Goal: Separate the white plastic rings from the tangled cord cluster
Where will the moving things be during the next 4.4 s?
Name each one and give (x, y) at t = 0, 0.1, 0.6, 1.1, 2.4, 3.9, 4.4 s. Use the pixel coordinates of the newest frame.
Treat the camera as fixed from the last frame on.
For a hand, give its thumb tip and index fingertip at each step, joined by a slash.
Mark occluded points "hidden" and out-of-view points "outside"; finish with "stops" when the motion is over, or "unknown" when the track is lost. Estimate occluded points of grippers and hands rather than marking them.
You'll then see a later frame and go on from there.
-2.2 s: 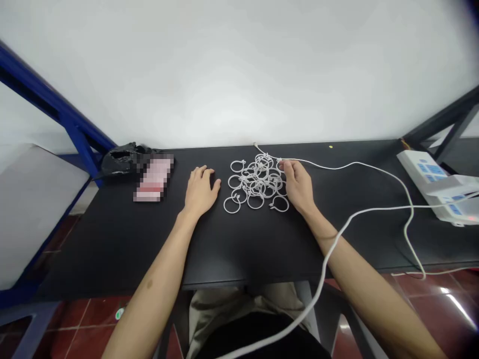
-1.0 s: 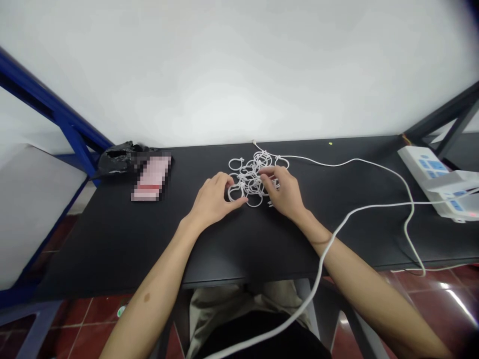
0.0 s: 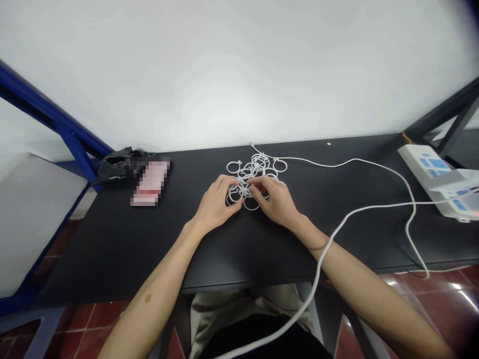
white plastic ring: (235, 194) (235, 195) (234, 194) (236, 195) (202, 180) stops
white plastic ring: hidden hidden hidden hidden (234, 200) (236, 192) (239, 191)
left hand: (239, 198)/(238, 186) (239, 198)/(238, 186) (240, 198)/(239, 189) (240, 199)/(240, 189) (211, 181)/(198, 173) (239, 191)/(241, 185) (244, 197)/(245, 181)
right hand: (251, 188)/(248, 184) (251, 188)/(248, 184) (251, 193)/(245, 186) (249, 195)/(244, 193) (240, 205)/(239, 206) (249, 193)/(244, 188) (250, 191)/(245, 188)

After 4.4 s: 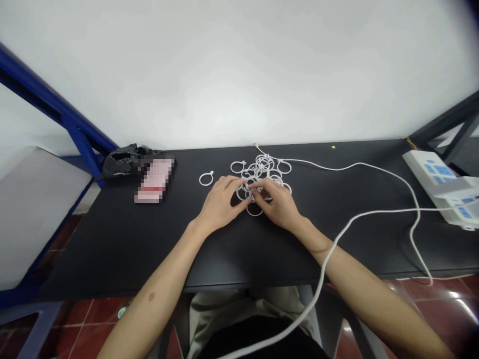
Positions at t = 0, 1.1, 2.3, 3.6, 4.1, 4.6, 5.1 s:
white plastic ring: (243, 191) (244, 193) hidden (194, 177) stops
white plastic ring: (254, 207) (254, 207) (251, 209) (244, 197) (244, 196) (245, 193) (248, 192)
left hand: (249, 197)/(249, 182) (250, 198)/(251, 185) (214, 183)/(211, 171) (240, 190)/(248, 186) (241, 189)/(247, 184) (249, 197)/(251, 181) (251, 198)/(257, 183)
right hand: (254, 192)/(250, 189) (255, 194)/(252, 193) (248, 201)/(253, 198) (252, 194)/(254, 186) (254, 196)/(249, 190) (254, 193)/(250, 186) (253, 191)/(256, 195)

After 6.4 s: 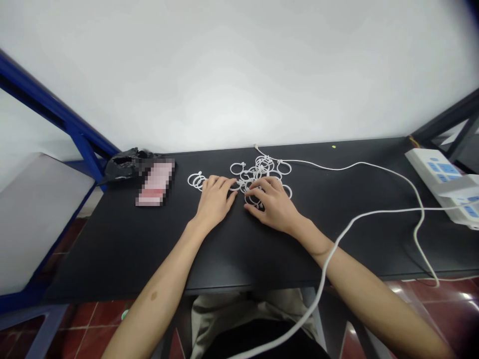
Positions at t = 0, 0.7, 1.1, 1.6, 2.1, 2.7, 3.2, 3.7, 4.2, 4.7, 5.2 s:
white plastic ring: (234, 185) (244, 190) (245, 192) (246, 195) (245, 197) (222, 177) (212, 178) (202, 178) stops
left hand: (235, 191)/(237, 181) (242, 191)/(246, 187) (245, 197)/(250, 180) (251, 202)/(251, 186) (251, 203)/(251, 186) (227, 182)/(223, 168) (212, 182)/(208, 166) (242, 193)/(252, 187) (241, 189)/(245, 184) (244, 193)/(245, 178) (241, 192)/(245, 179)
right hand: (247, 204)/(247, 196) (254, 199)/(244, 190) (255, 195)/(249, 190) (256, 193)/(247, 187) (255, 194)/(250, 191) (252, 196)/(250, 185) (255, 201)/(257, 201) (253, 199)/(253, 199) (253, 194)/(248, 187) (255, 190)/(255, 188) (259, 184)/(262, 184)

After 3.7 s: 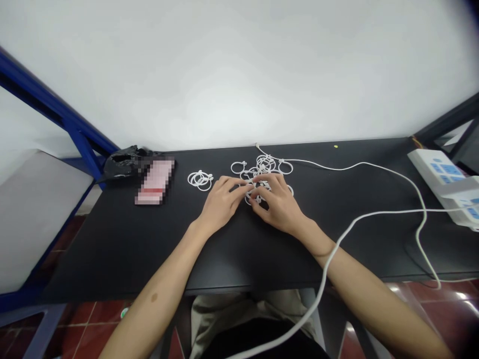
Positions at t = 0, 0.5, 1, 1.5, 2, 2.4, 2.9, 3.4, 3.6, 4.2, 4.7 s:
white plastic ring: (250, 186) (246, 189) (244, 191) (245, 189) (243, 191) (245, 197) (207, 178) (213, 182) stops
white plastic ring: hidden hidden hidden hidden hidden hidden hidden (248, 190) (250, 191) (251, 187) (244, 181)
left hand: (243, 193)/(253, 187) (241, 189)/(245, 184) (245, 193)/(246, 178) (242, 192)/(246, 179) (251, 198)/(248, 181) (257, 204)/(255, 186) (211, 183)/(207, 169) (248, 196)/(251, 186) (249, 196)/(251, 191) (243, 190)/(245, 190) (240, 184)/(240, 185)
right hand: (253, 199)/(253, 199) (254, 195)/(249, 187) (256, 190)/(256, 189) (260, 184)/(263, 184) (271, 177)/(273, 179) (257, 189)/(259, 195) (245, 201)/(243, 195) (252, 192)/(252, 191) stops

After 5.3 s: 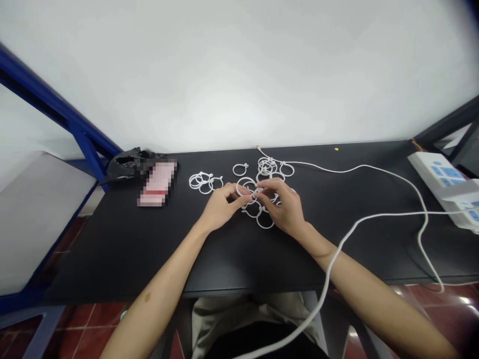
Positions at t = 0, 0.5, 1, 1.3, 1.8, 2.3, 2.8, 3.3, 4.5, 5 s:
white plastic ring: (245, 186) (249, 193) (250, 197) (226, 180) (213, 180) (213, 180) (213, 180) (213, 180) hidden hidden
white plastic ring: hidden hidden hidden (247, 195) (249, 193) (246, 185) (252, 196) (254, 201) (208, 169) (208, 169)
white plastic ring: (239, 170) (239, 170) (239, 170) (239, 170) (239, 170) (239, 170) (239, 170) (239, 170) (239, 180) (243, 198)
left hand: (251, 196)/(248, 198) (257, 204)/(253, 179) (260, 207)/(258, 190) (230, 185)/(230, 168) (247, 196)/(242, 199) (248, 193)/(246, 195) (255, 201)/(256, 200) (258, 203)/(257, 203) (243, 189)/(243, 181) (242, 190)/(247, 190)
right hand: (256, 194)/(257, 186) (258, 193)/(257, 193) (259, 192)/(261, 198) (249, 199)/(252, 181) (249, 201)/(248, 186) (256, 192)/(258, 174) (259, 188)/(257, 190) (260, 189)/(259, 194) (251, 181)/(246, 180) (248, 199)/(248, 198)

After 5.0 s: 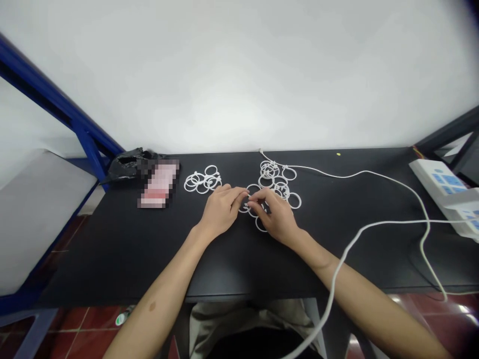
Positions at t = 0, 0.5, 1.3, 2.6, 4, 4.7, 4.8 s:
white plastic ring: hidden hidden (254, 209) (252, 200) stops
left hand: (245, 193)/(249, 193) (257, 208)/(257, 195) (208, 179)/(201, 168) (250, 201)/(251, 205) (253, 201)/(256, 203) stops
right hand: (251, 203)/(251, 201) (255, 196)/(257, 201) (244, 216)/(252, 208) (250, 204)/(248, 192) (260, 193)/(254, 191) (259, 193)/(258, 195) (260, 193)/(257, 195)

